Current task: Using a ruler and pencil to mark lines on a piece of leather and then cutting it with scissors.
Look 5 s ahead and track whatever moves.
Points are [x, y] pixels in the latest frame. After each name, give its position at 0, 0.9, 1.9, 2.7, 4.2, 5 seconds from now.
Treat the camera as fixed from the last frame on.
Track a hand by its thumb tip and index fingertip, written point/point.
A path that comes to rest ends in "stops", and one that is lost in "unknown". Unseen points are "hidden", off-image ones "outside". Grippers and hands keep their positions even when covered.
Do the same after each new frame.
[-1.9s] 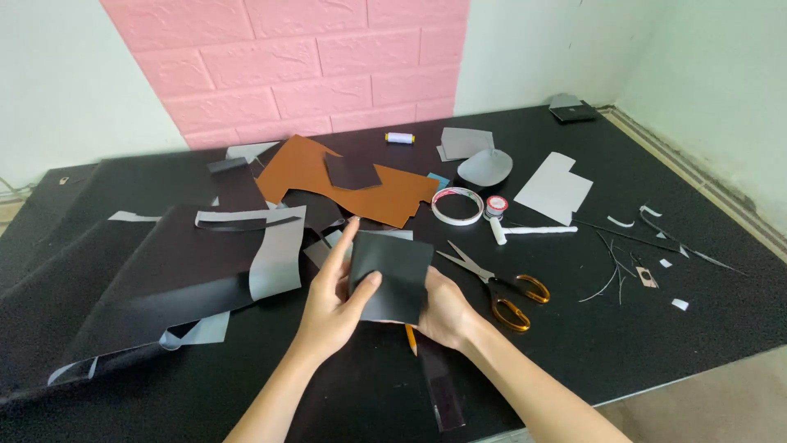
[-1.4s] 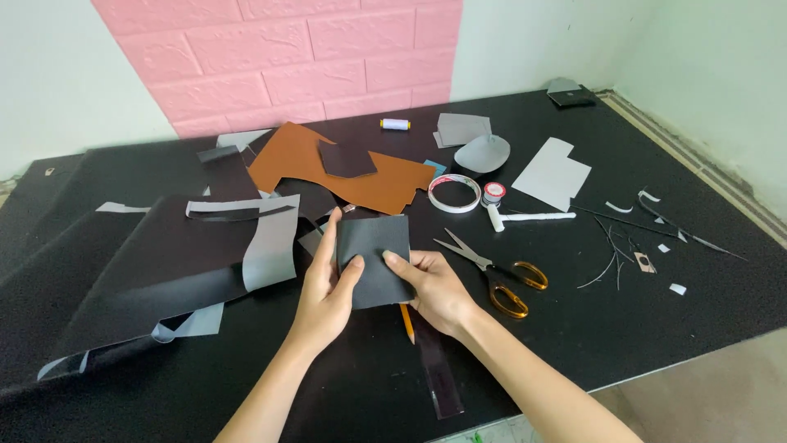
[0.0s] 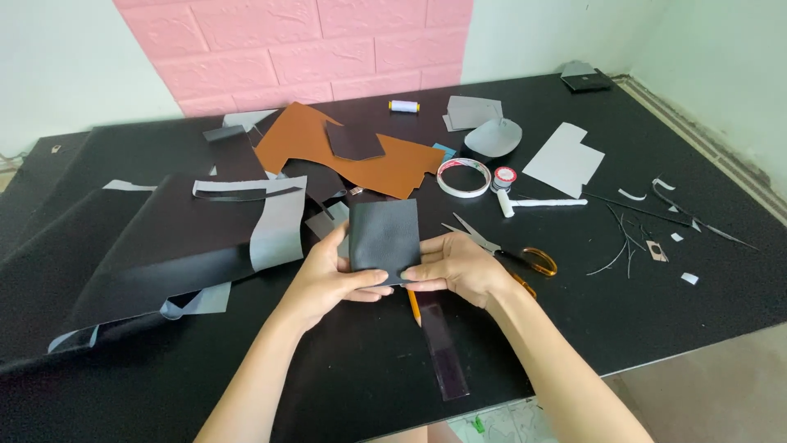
long black leather rectangle with grey back: [384, 242] [385, 240] [375, 248] [375, 257] [370, 262] [375, 301]
orange pencil: [413, 304] [413, 304] [413, 304] [413, 304] [413, 304] [454, 229]
translucent ruler: [437, 330] [437, 330] [437, 330] [437, 330] [437, 330] [457, 313]
left hand: [386, 276]/[361, 219] [391, 265]/[390, 256] [361, 231]/[364, 225] [342, 223]/[351, 229] [331, 213]/[345, 196] [356, 268]/[366, 236]
right hand: [400, 280]/[395, 255] [402, 273]/[396, 240] [393, 281]/[387, 238] [387, 252]/[378, 269] [406, 219]/[381, 253] [428, 251]/[428, 246]

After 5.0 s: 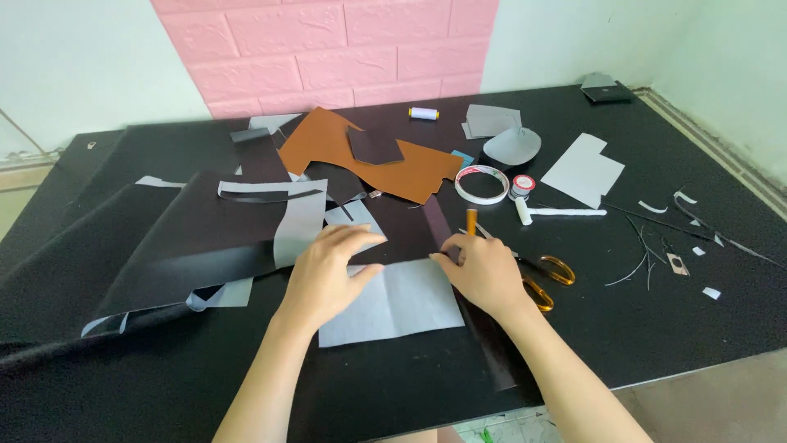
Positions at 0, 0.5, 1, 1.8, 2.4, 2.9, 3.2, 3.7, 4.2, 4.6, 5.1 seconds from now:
brown leather sheet: [366, 165] [366, 165] [366, 165] [363, 156] [372, 173] stops
translucent ruler: [475, 314] [459, 285] stops
left hand: [374, 268]/[385, 237] [434, 323]/[430, 262] [361, 246]/[377, 227] [292, 218]/[299, 232] [331, 242]/[323, 228] [304, 221]/[301, 202] [310, 224]/[304, 205] [352, 319]/[332, 277] [340, 283]/[322, 277] [345, 256]/[354, 269] [372, 287]/[382, 267]
right hand: [444, 255]/[444, 250] [439, 258]/[456, 271] [466, 249]/[461, 245] [391, 209]/[406, 192] [407, 231]/[391, 221] [571, 197]/[575, 182] [554, 190]/[553, 174] [400, 287]/[408, 259] [411, 286]/[411, 246] [389, 302]/[376, 276] [391, 303]/[388, 254]

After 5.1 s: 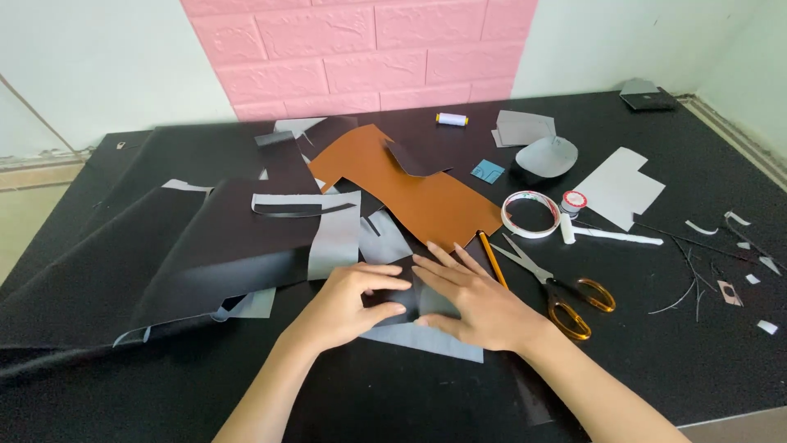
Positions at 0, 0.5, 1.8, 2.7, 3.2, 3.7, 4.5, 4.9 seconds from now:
long black leather rectangle with grey back: [416, 330] [408, 314] [414, 335] [423, 347] stops
small black leather rectangle with grey back: [384, 237] [384, 237] [384, 237] [375, 238] [460, 329] [460, 337] [464, 340] [446, 286]
large black leather sheet with grey back: [236, 246] [236, 246] [200, 227] [195, 232] stops
left hand: [398, 308]/[409, 286] [366, 276]/[372, 262] [282, 231]/[288, 216] [361, 266]/[384, 249] [435, 292]/[442, 276] [441, 299]/[439, 288] [442, 298]/[441, 289] [445, 289]/[437, 261]
right hand: [418, 325]/[415, 273] [424, 334]/[411, 277] [423, 347]/[384, 305] [443, 312]/[399, 284] [469, 231]/[460, 237] [474, 262]/[467, 257] [472, 297]/[464, 289] [474, 273]/[465, 275]

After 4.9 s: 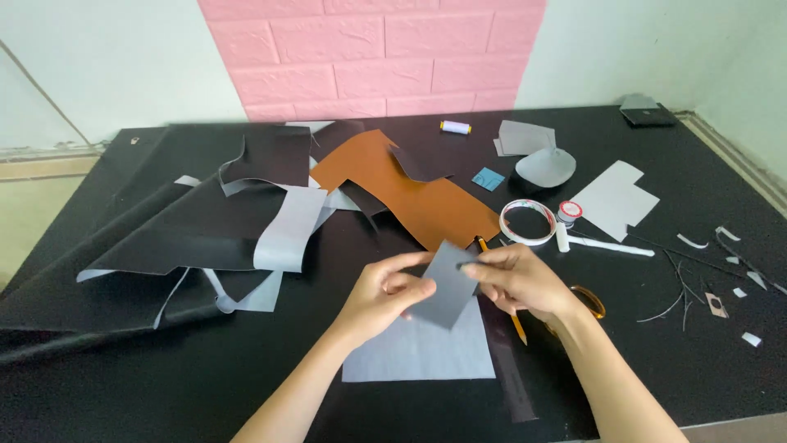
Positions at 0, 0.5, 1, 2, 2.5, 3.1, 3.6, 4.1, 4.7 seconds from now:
long black leather rectangle with grey back: [417, 345] [417, 345] [417, 345] [417, 345] [417, 345] [415, 288] [436, 216] [435, 219] [423, 267]
small black leather rectangle with grey back: [444, 284] [316, 177] [317, 187] stops
black leather square: [421, 162] [421, 162] [424, 152] [438, 330] [436, 338] [436, 312] [445, 259] [442, 263] [423, 257]
left hand: [443, 286]/[436, 260] [324, 216]/[319, 181] [424, 178]/[415, 168] [418, 304]/[411, 272] [424, 327]/[405, 294] [421, 255]/[405, 235] [421, 257]/[417, 251] [411, 262]/[406, 238] [420, 252]/[406, 243]
right hand: [471, 273]/[462, 275] [468, 250]/[458, 243] [467, 258]/[463, 250] [479, 248]/[472, 244] [442, 318]/[457, 297] [440, 306]/[440, 311] [455, 255]/[441, 247] [451, 257]/[439, 256] [445, 299]/[431, 251]

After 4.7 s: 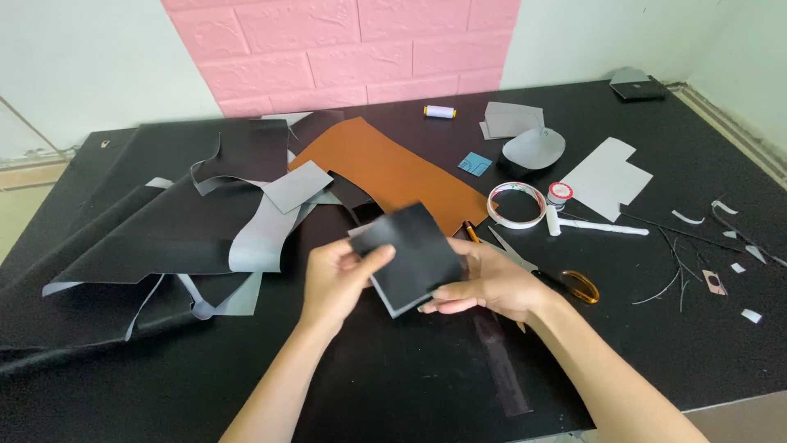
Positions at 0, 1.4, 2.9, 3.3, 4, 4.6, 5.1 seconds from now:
long black leather rectangle with grey back: [403, 266] [403, 285] [420, 362] stops
black leather square: [406, 255] [398, 256] [402, 312] stops
left hand: [403, 249]/[390, 240] [372, 241]/[331, 207] [383, 301]/[378, 279] [384, 298]/[373, 278] [358, 290]/[361, 286] [350, 288]/[354, 285] [349, 287]/[355, 286]
right hand: [431, 297]/[416, 248] [434, 280]/[430, 249] [416, 331]/[403, 288] [418, 326]/[416, 283] [402, 385]/[382, 323] [402, 395]/[373, 332] [401, 397]/[371, 334]

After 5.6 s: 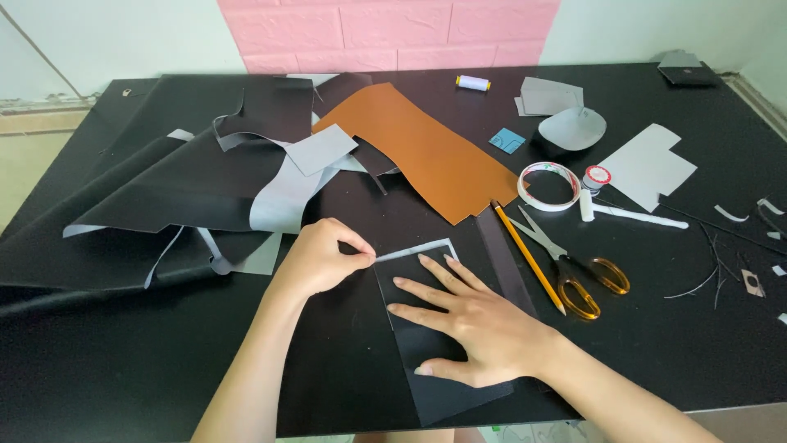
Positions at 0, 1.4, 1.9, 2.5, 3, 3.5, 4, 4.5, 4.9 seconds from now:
orange pencil: [529, 257] [529, 257] [529, 257] [529, 257] [529, 257] [529, 257] [529, 257] [518, 249] [529, 222]
left hand: [370, 255]/[376, 257] [370, 254]/[375, 258] [370, 254]/[375, 258] [369, 254]/[375, 260] [390, 246]/[400, 245] [442, 295]/[437, 262] [465, 338]/[448, 269] stops
right hand: [416, 370]/[387, 310] [415, 371]/[383, 312] [413, 374]/[381, 328] [410, 379]/[378, 324] [414, 387]/[381, 327] [427, 356]/[398, 307] [542, 256]/[565, 252] [513, 256]/[541, 248] [524, 226]/[525, 250]

